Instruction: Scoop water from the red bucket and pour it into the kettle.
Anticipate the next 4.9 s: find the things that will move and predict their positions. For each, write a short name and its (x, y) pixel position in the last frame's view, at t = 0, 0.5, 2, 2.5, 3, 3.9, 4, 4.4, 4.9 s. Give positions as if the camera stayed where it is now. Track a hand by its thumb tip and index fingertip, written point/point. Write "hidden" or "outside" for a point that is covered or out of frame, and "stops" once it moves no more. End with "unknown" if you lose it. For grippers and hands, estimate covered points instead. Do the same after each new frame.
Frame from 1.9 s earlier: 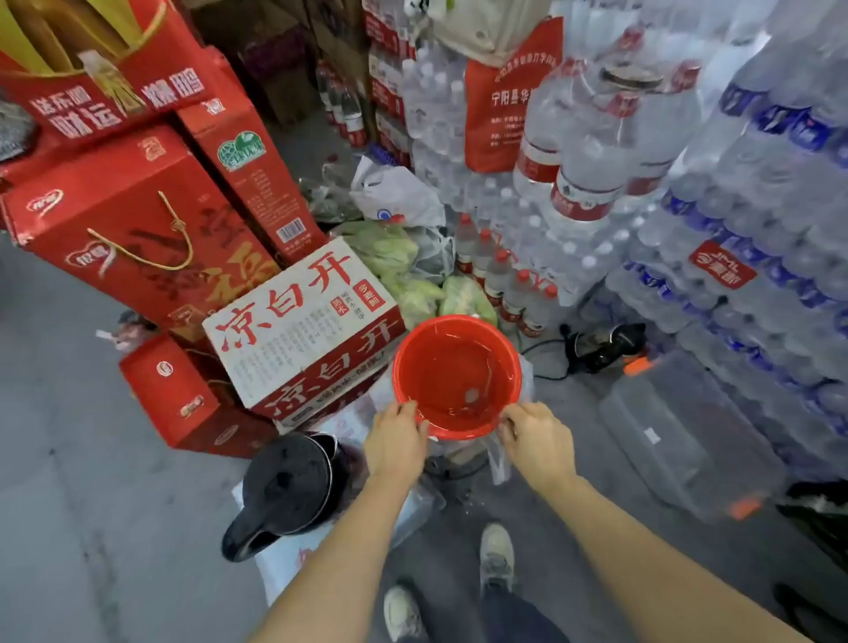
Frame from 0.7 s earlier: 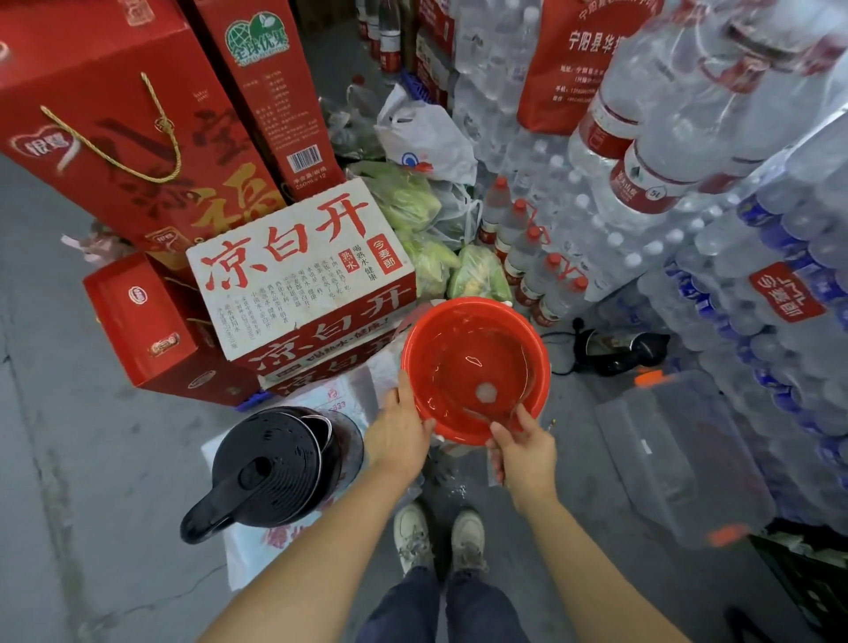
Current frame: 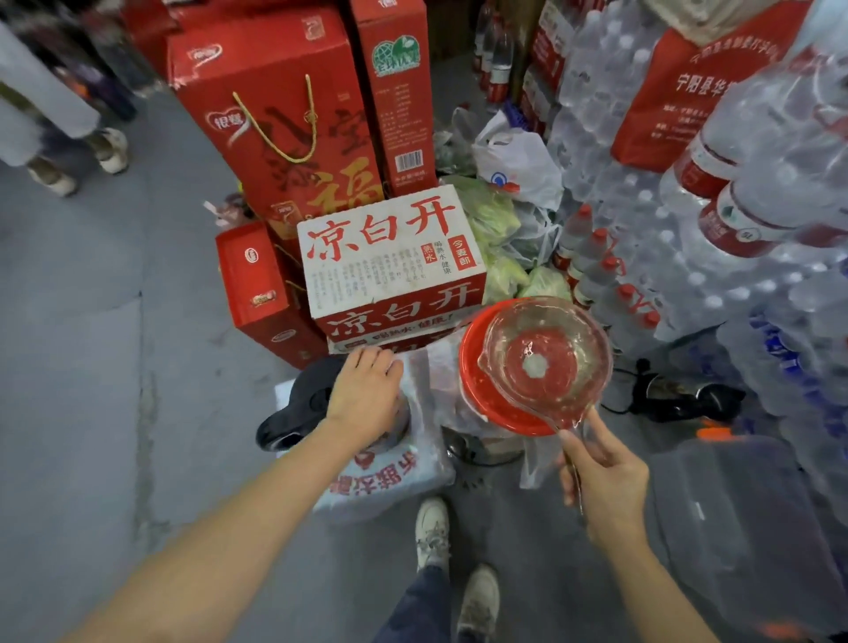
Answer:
clear plastic water scoop: (545, 359) (484, 375) (365, 380) (354, 373) (310, 373) (523, 369) (525, 366) (514, 370) (533, 368)
black and dark red electric kettle with hinged lid: (331, 404) (346, 415) stops
left hand: (390, 404)/(391, 368) (353, 393)/(332, 349) (228, 429)/(201, 386) (229, 428)/(201, 385) (226, 427)/(201, 386) (231, 425)/(201, 390) (233, 418)/(203, 389) (242, 415)/(209, 388) (242, 418)/(209, 388)
right hand: (565, 433)/(591, 400) (514, 450)/(539, 405) (407, 441)/(424, 390) (398, 442)/(407, 388) (406, 467)/(367, 410) (569, 403)/(560, 353) (563, 397)/(550, 351) (545, 403)/(555, 383) (564, 435)/(583, 403)

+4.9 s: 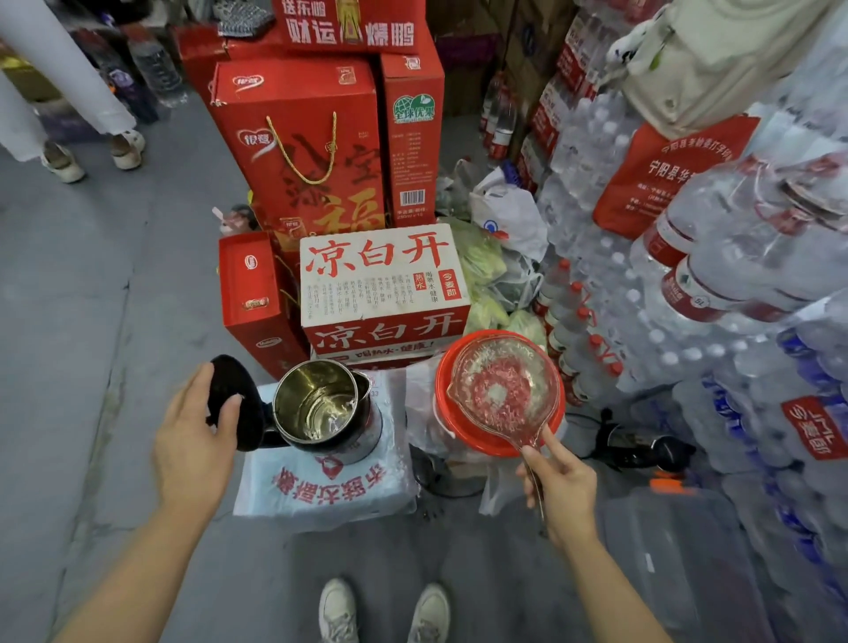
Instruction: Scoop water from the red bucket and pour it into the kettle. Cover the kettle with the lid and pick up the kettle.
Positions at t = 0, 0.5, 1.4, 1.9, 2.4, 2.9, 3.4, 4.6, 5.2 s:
clear plastic water scoop: (504, 387) (424, 373) (381, 360) (377, 351) (368, 344) (352, 344) (449, 373) (491, 396) (491, 396)
black and dark red electric kettle with hinged lid: (326, 410) (326, 410) (326, 410) (326, 410) (326, 410) (326, 410) (326, 410) (329, 403) (349, 413)
left hand: (233, 397)/(207, 367) (227, 399)/(212, 364) (222, 405)/(202, 362) (223, 410)/(202, 363) (224, 410)/(203, 362) (223, 410)/(202, 361) (225, 420)/(199, 372) (257, 431)/(237, 385) (271, 433)/(272, 392)
right hand: (525, 452)/(545, 427) (436, 457)/(463, 415) (393, 430)/(395, 385) (389, 417)/(405, 374) (380, 434)/(378, 388) (369, 414)/(371, 379) (425, 446)/(462, 424) (249, 443)/(260, 408) (341, 412)/(357, 399)

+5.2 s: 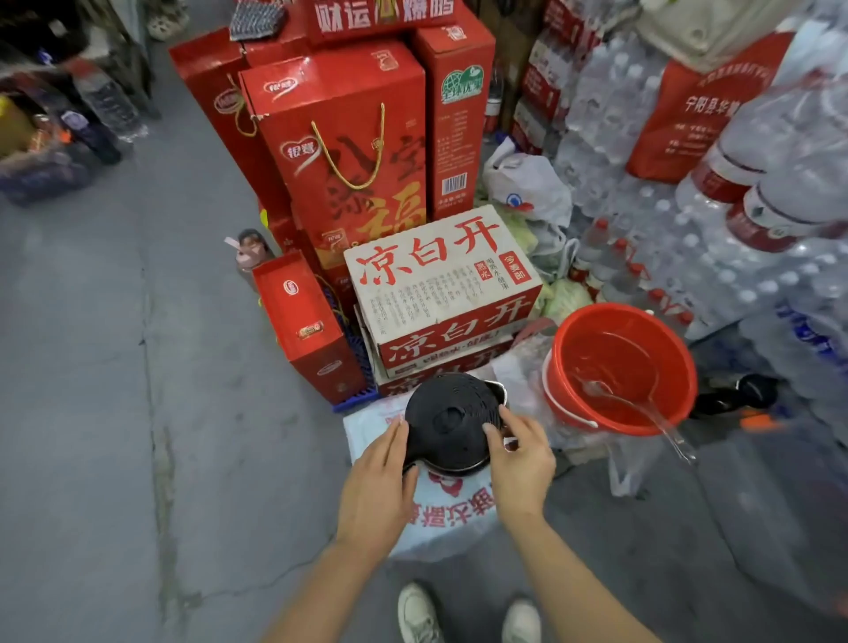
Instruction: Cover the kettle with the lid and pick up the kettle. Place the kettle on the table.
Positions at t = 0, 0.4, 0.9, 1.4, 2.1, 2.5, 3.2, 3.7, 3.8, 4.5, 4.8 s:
black and dark red electric kettle with hinged lid: (453, 424) (454, 427) (452, 423) (558, 425) outside hidden hidden hidden hidden hidden hidden
left hand: (418, 467)/(403, 422) (407, 461)/(395, 432) (412, 462)/(401, 438) (496, 451)/(488, 410) outside unknown
right hand: (486, 428)/(496, 409) (491, 425)/(503, 405) (505, 413)/(488, 397) (628, 461)/(613, 422) unknown

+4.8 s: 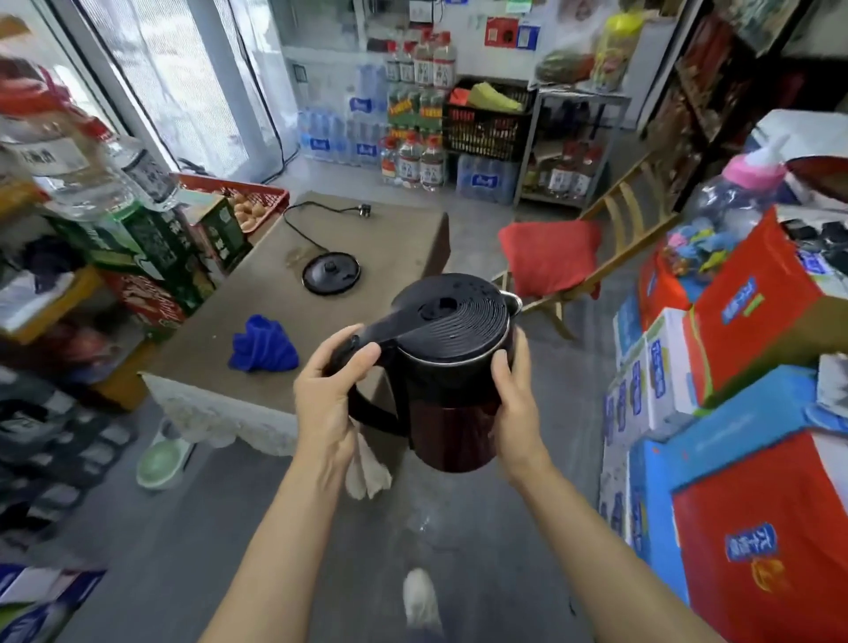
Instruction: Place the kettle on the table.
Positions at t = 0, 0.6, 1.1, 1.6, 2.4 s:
black and dark red electric kettle with hinged lid: (450, 373) (411, 215) (354, 190) (308, 194) (318, 201)
left hand: (377, 349)/(364, 326) (366, 204)/(350, 200) (321, 186)/(300, 193) (280, 190)/(258, 203) (297, 203)/(275, 216)
right hand: (489, 342)/(499, 312) (431, 191)/(433, 189) (364, 170)/(357, 166) (314, 178)/(306, 181) (326, 183)/(312, 190)

